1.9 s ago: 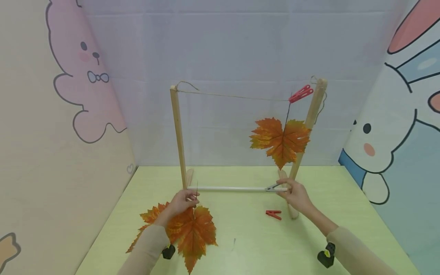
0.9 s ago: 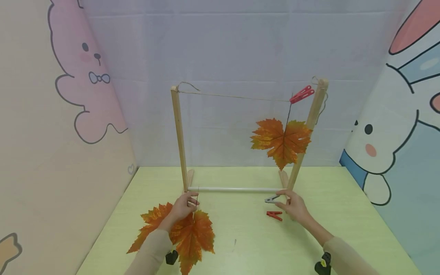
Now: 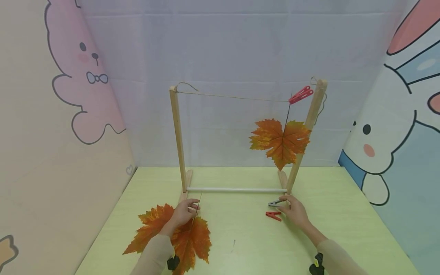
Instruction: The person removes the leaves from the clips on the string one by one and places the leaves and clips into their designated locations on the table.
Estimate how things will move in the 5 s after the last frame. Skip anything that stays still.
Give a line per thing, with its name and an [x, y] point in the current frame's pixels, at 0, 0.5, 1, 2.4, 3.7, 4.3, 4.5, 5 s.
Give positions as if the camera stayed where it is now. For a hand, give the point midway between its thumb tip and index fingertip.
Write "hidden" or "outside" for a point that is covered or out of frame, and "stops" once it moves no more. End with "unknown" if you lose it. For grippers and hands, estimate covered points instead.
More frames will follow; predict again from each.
left hand: [198, 208] [197, 212] [197, 213] [198, 206] [208, 159] [225, 146] [230, 144] [237, 140]
right hand: [278, 203] [278, 204] [278, 205] [278, 204] [288, 177] [290, 160] [287, 155] [301, 119]

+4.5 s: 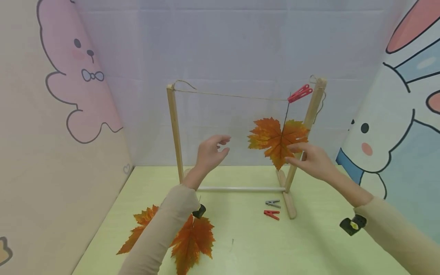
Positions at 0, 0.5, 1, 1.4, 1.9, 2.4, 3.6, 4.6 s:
orange maple leaf: [279, 141] [279, 141] [279, 141] [279, 141] [279, 141] [282, 141] [288, 148] [284, 153]
left hand: [228, 143] [236, 139] [248, 133] [260, 128] [275, 124] [287, 120] [290, 124] [288, 128]
right hand: [286, 155] [300, 118] [308, 95] [305, 91] [303, 91] [303, 86] [302, 91] [305, 90]

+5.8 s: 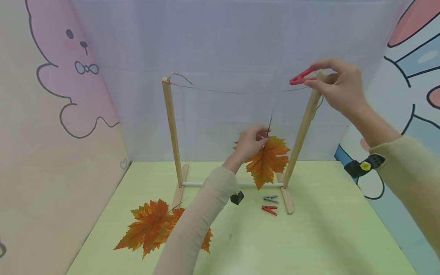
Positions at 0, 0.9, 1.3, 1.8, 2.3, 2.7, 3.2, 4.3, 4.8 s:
orange maple leaf: [263, 157] [243, 165] [234, 169] [227, 176] [224, 182] [222, 188] [217, 197] [210, 205] [212, 212]
red clothespin: [301, 77] [288, 97] [285, 113] [282, 129] [284, 142] [283, 153] [280, 166] [277, 183] [278, 189]
left hand: [269, 135] [247, 142] [239, 146] [232, 152] [229, 158] [227, 164] [223, 171] [215, 181] [217, 186]
right hand: [307, 74] [294, 97] [290, 113] [286, 130] [287, 144] [286, 154] [282, 167] [278, 184] [279, 189]

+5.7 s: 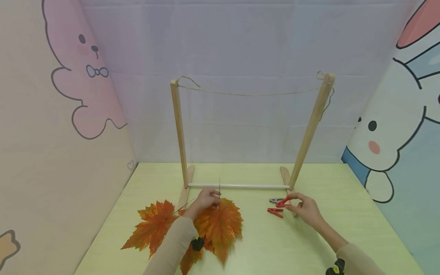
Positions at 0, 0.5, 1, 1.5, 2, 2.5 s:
orange maple leaf: [219, 225] [222, 230] [223, 232] [223, 232] [222, 233] [220, 234]
red clothespin: [283, 203] [280, 209] [282, 213] [282, 217] [280, 220] [279, 222]
left hand: [220, 199] [222, 204] [223, 206] stops
right hand: [285, 202] [284, 207] [284, 211] [284, 216] [283, 219] [282, 222]

